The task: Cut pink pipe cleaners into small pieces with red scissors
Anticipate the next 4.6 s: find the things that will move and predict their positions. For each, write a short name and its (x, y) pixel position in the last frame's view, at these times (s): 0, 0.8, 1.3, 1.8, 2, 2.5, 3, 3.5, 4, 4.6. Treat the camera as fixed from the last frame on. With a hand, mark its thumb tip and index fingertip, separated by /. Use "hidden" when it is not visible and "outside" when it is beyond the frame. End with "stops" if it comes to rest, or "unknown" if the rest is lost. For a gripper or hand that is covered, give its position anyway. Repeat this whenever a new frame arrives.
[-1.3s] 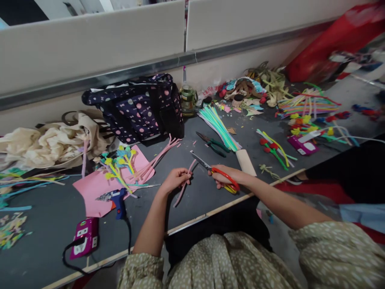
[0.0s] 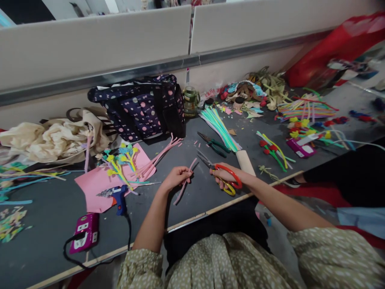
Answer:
right hand: (210, 173)/(211, 175) (212, 181)/(208, 179) (210, 181)/(208, 180) (209, 179)/(208, 181) (208, 179)/(209, 181) (207, 176)/(212, 181) (207, 174)/(209, 179) (209, 176)/(209, 179) (211, 180)/(208, 178) (209, 180)/(207, 179)

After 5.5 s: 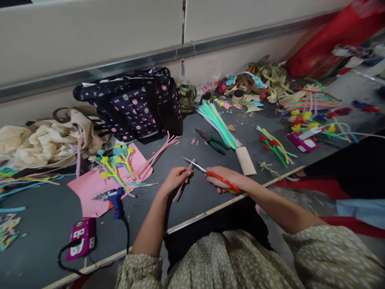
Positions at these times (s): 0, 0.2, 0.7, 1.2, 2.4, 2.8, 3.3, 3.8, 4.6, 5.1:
small bunch of pink pipe cleaners: (185, 179) (185, 179) (186, 175) (186, 173) (185, 174) (184, 175) (185, 174) (186, 174) (188, 169) (189, 170)

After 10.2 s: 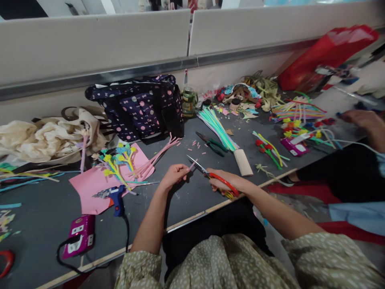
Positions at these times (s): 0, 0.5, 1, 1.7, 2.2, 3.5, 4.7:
right hand: (208, 182)/(208, 180) (205, 179)/(207, 180) (205, 178)/(208, 180) (204, 174)/(207, 179) (203, 174)/(207, 180) (212, 182)/(208, 179) (204, 179)/(204, 179)

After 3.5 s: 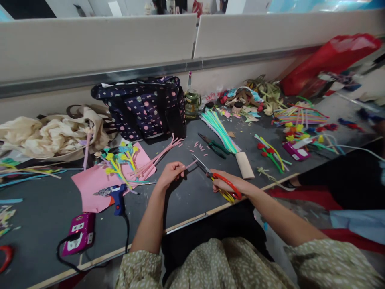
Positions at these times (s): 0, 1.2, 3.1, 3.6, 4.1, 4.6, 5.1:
red and yellow handled scissors: (220, 177) (216, 177) (211, 182) (212, 181) (212, 180) (222, 180) (225, 169)
right hand: (213, 184)/(210, 180) (206, 181)/(205, 181) (207, 181)/(204, 176) unknown

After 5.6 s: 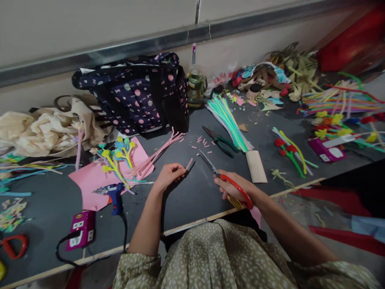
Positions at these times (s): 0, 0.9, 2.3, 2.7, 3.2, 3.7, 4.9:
red and yellow handled scissors: (226, 180) (225, 172) (219, 181) (219, 181) (220, 180) (219, 179) (224, 180)

